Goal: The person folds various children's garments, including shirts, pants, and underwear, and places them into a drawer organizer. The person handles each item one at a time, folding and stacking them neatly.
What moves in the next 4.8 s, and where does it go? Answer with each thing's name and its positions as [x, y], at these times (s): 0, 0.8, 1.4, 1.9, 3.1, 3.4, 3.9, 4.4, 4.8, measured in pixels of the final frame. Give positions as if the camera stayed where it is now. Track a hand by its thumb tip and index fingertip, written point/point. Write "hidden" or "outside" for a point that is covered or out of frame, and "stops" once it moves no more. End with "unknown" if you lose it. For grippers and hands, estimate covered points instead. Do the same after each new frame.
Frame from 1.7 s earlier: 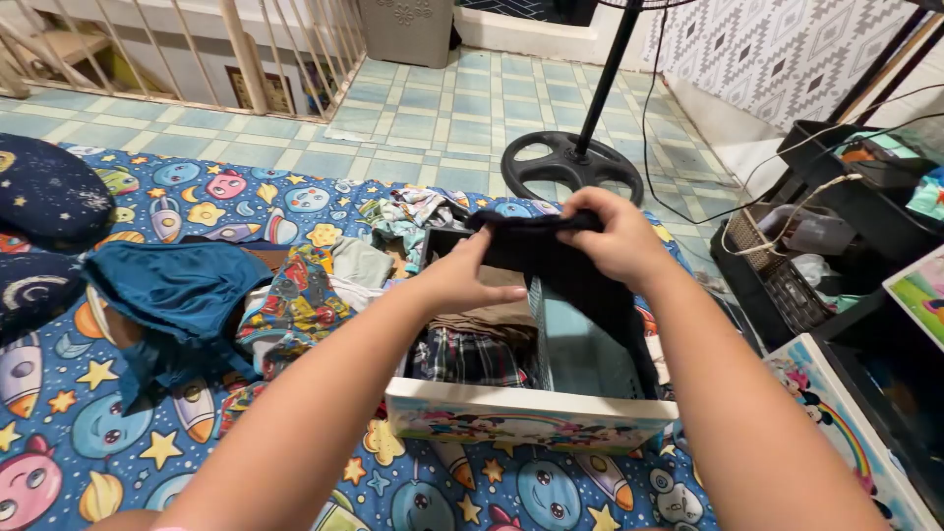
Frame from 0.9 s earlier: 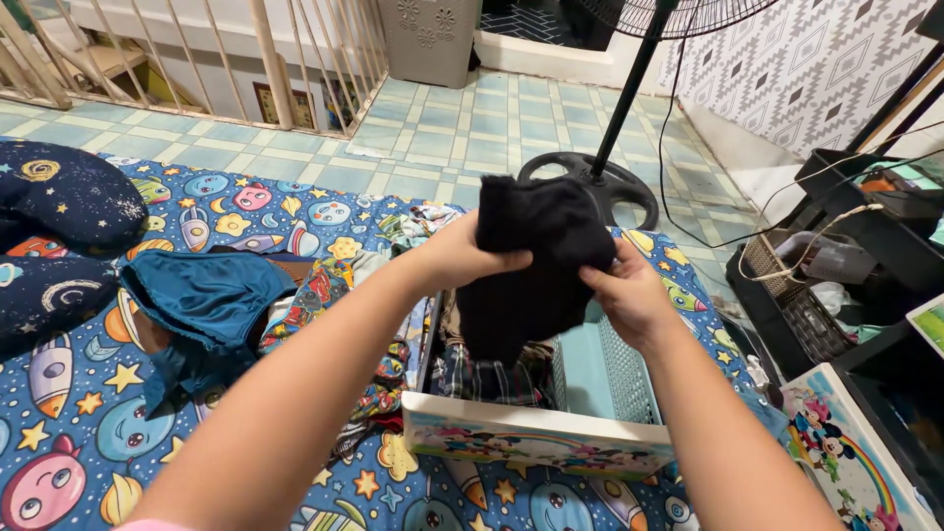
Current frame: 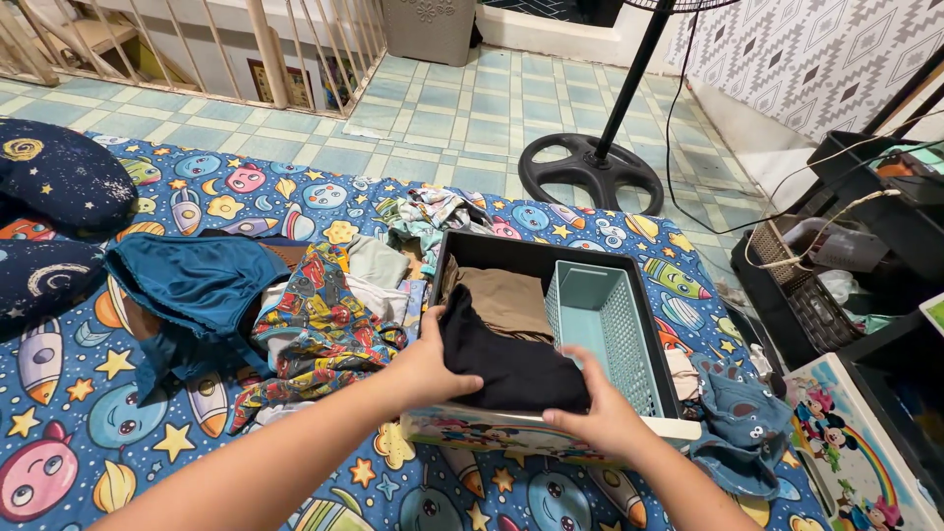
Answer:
black garment: [509, 369] [494, 312] [509, 317] [458, 362] stops
blue patterned shorts: [740, 432] [740, 432] [740, 432] [740, 432] [473, 315] [506, 340] [514, 323] [521, 342] [527, 294]
left hand: [483, 385]/[439, 310] [468, 295]/[450, 260] [475, 395]/[487, 339] [486, 353]/[499, 331] [487, 323]/[477, 283] [486, 335]/[488, 317] [480, 337]/[483, 331] [504, 258]/[494, 258] [585, 139]/[580, 199]
right hand: [549, 413]/[555, 347] [545, 305]/[564, 293] [521, 393]/[489, 341] [668, 343]/[679, 317] [572, 292]/[560, 280] [614, 322]/[622, 319] [491, 382]/[491, 336] [555, 346]/[515, 312] [572, 207]/[577, 171]

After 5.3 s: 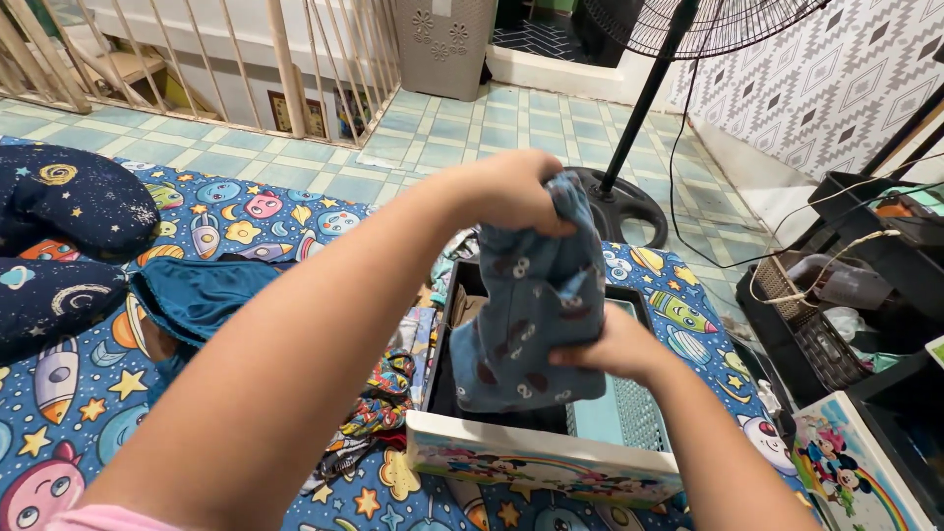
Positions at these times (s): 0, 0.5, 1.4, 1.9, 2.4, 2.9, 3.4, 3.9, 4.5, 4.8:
blue patterned shorts: [534, 307] [582, 294] [529, 352] [493, 359] [495, 383] [522, 390] stops
cream tank top with patterned band: [689, 391] [689, 391] [689, 391] [689, 391] [689, 391] [689, 391] [694, 404] [656, 306] [496, 304] [502, 314]
brown geometric-patterned shorts: [702, 429] [702, 429] [702, 429] [702, 429] [702, 429] [702, 429] [693, 439] [656, 362] [503, 356] [496, 365]
left hand: [564, 239]/[559, 199] [569, 284]/[573, 233] [490, 334]/[476, 343] [447, 392]/[439, 372] [474, 422]/[497, 352] [501, 388]/[501, 340] [500, 386]/[502, 343] [502, 388]/[504, 339] [481, 367]/[473, 342] [474, 369]/[473, 339]
right hand: [562, 353]/[555, 320] [617, 280]/[581, 275] [543, 324]/[558, 302] [502, 420]/[476, 356] [499, 431]/[480, 371] [676, 362]/[679, 342] [671, 461]/[698, 416] [673, 353]/[698, 322] [546, 348]/[553, 337] [540, 361]/[558, 334]

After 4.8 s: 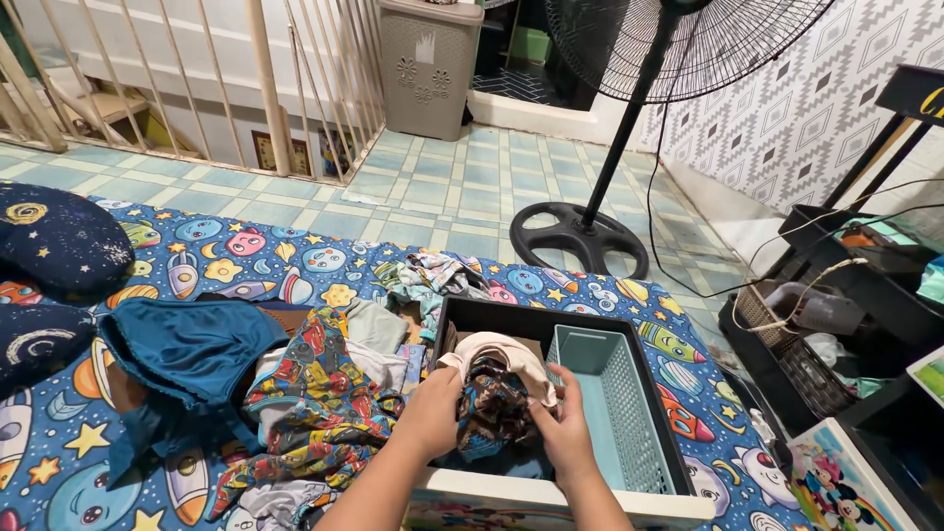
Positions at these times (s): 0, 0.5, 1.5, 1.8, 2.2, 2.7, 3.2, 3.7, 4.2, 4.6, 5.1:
cream tank top with patterned band: [496, 354] [511, 359] [586, 325] [583, 330] [584, 309] [593, 339] [685, 350] [592, 403] [540, 444] [529, 434] [534, 438]
brown geometric-patterned shorts: [494, 409] [508, 416] [514, 411] [487, 501] stops
left hand: [465, 411]/[464, 379] [479, 412]/[482, 354] [500, 340]/[495, 322] [538, 347]/[532, 321] [497, 268]/[503, 264] [504, 268]/[516, 250] [575, 159]/[579, 144] [522, 237]/[515, 225] outside/[529, 447] [509, 448]/[499, 432] [526, 503]/[511, 461]
right hand: [533, 400]/[549, 371] [554, 396]/[547, 392] [621, 282]/[626, 289] [583, 298]/[577, 270] [663, 253]/[643, 251] [632, 296]/[644, 243] [778, 223]/[769, 219] [643, 301]/[644, 284] outside/[539, 447] [560, 460]/[559, 455] [569, 435]/[576, 436]

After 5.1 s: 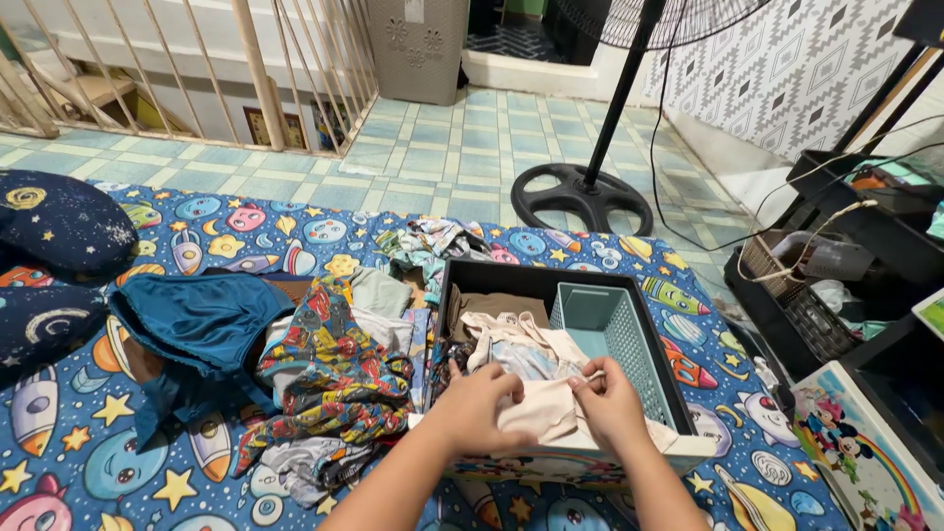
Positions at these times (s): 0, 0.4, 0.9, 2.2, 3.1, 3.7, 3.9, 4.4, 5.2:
cream tank top with patterned band: [531, 376] [529, 366] [534, 347] [551, 340] [507, 393] [567, 371] [548, 356] [528, 301] [601, 323]
left hand: [528, 441]/[513, 405] [481, 354]/[489, 360] [491, 307]/[488, 311] [530, 350]/[515, 304] [495, 376]/[488, 357] [506, 349]/[517, 333] [511, 316]/[518, 301] [444, 295]/[442, 291] [474, 190]/[472, 192]
right hand: [571, 381]/[578, 382] [553, 405]/[558, 404] [581, 317]/[581, 313] [622, 315]/[576, 304] [545, 428]/[543, 428] [626, 353]/[595, 330] [565, 380]/[531, 366] [621, 334]/[621, 324] [775, 226]/[741, 223]

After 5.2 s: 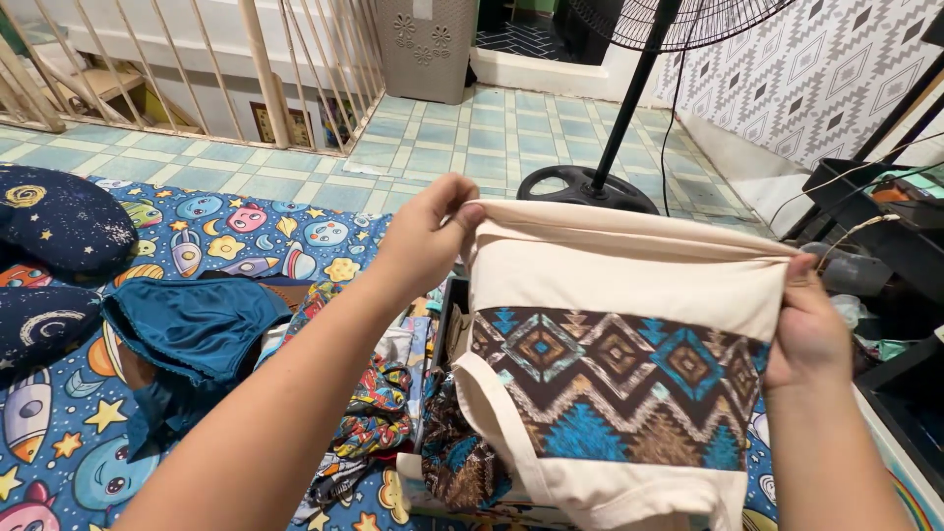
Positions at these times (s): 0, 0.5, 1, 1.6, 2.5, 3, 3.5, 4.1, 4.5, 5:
cream tank top with patterned band: [612, 369] [559, 389] [541, 401] [503, 409] [509, 445] [518, 470] stops
brown geometric-patterned shorts: [457, 454] [457, 454] [457, 454] [457, 454] [437, 455] [385, 366] [469, 404] [482, 354] [550, 354] [551, 390]
left hand: [478, 210]/[476, 211] [466, 280]/[471, 256] [460, 275]/[459, 277] [454, 439]/[426, 402] [437, 419]/[457, 383] [359, 296]/[370, 266] [506, 316]/[545, 253] [513, 241]/[530, 227] [483, 193]/[527, 170] [490, 262]/[509, 234]
right hand: [802, 254]/[763, 248] [681, 318]/[687, 305] [683, 316]/[673, 317] [498, 428]/[506, 379] [486, 472]/[477, 407] [484, 476]/[477, 411] [531, 381]/[551, 329] [567, 283]/[573, 240] [658, 218]/[639, 197] [652, 251]/[656, 241]

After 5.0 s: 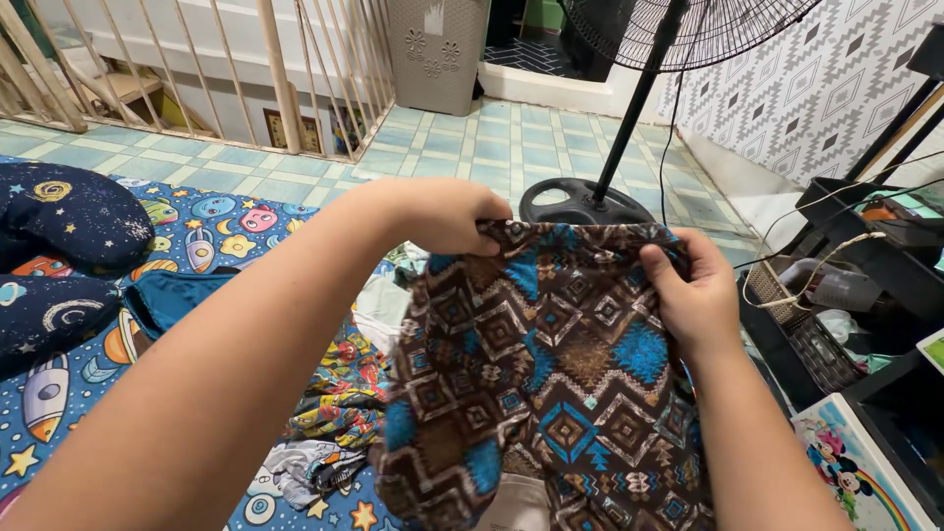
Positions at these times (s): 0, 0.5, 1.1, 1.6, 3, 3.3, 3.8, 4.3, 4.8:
cream tank top with patterned band: [516, 506] [516, 506] [516, 506] [516, 506] [516, 506] [516, 506] [520, 356] [547, 229] [519, 323]
brown geometric-patterned shorts: [546, 361] [536, 366] [562, 324] [583, 317] [520, 394] [521, 389] [513, 394] [531, 329] [594, 411]
left hand: [492, 257]/[510, 233] [605, 229]/[619, 236] [614, 178]/[595, 174] [492, 224]/[517, 195] [491, 377]/[486, 361] [488, 365]/[458, 351] [479, 383]/[475, 367] [480, 298]/[476, 271] [433, 405]/[450, 390]
right hand: [643, 250]/[647, 242] [632, 247]/[611, 235] [585, 365]/[580, 329] [694, 338]/[688, 325] [559, 367]/[569, 359] [593, 390]/[589, 368] [603, 412]/[591, 394] [610, 325]/[610, 295] [620, 433]/[607, 414]

